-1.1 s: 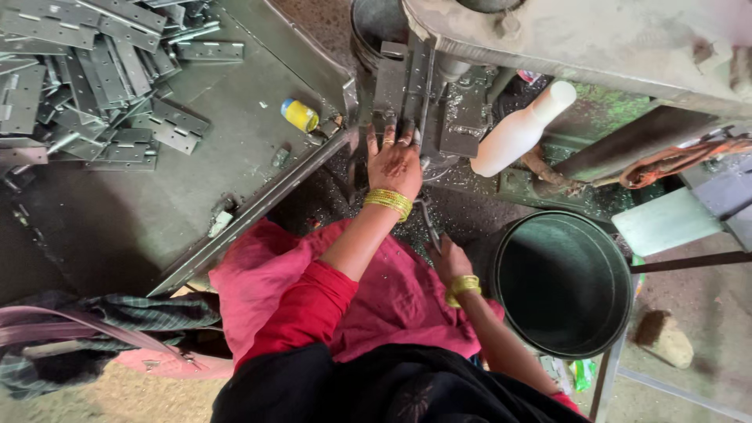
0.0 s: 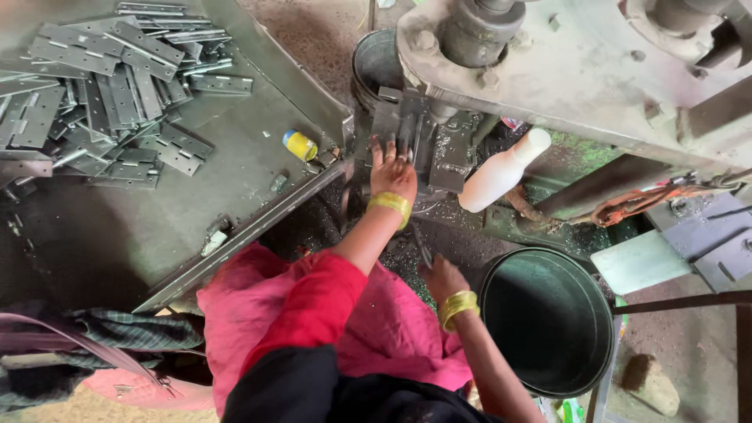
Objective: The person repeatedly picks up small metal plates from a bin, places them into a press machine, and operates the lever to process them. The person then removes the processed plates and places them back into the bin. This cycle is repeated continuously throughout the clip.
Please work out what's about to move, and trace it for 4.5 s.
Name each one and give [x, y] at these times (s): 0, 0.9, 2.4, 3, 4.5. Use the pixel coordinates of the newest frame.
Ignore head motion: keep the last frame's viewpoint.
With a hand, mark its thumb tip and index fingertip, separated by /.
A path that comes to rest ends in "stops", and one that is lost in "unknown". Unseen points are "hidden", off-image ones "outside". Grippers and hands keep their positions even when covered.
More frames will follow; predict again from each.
steel hinge plate: [396, 129] [393, 125] [392, 169] [397, 166] [395, 142]
left hand: [400, 165]/[404, 142] [410, 153]/[408, 134] [395, 208]/[398, 185] [401, 197]/[401, 172] [404, 181]/[403, 163]
right hand: [421, 265]/[434, 268] [424, 272]/[439, 263] [424, 261]/[438, 247] [424, 262]/[437, 248] [419, 277]/[431, 268]

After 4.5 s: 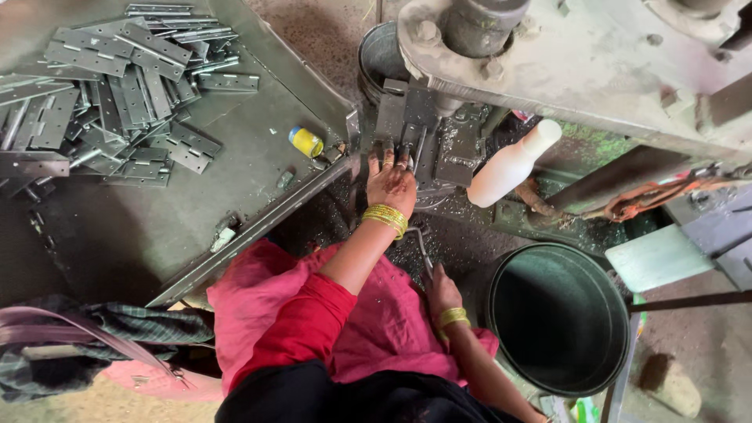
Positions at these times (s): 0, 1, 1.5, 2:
steel hinge plate: [402, 143] [407, 126] [412, 120] [401, 111]
bent metal lever handle: [424, 255] [433, 251] [434, 247] [438, 245]
left hand: [411, 183]/[410, 165] [421, 165]/[419, 151] [422, 152]/[415, 148] [421, 153]/[416, 136]
right hand: [426, 279]/[438, 270] [431, 267]/[443, 266] [431, 266]/[445, 267] [439, 267]/[452, 267]

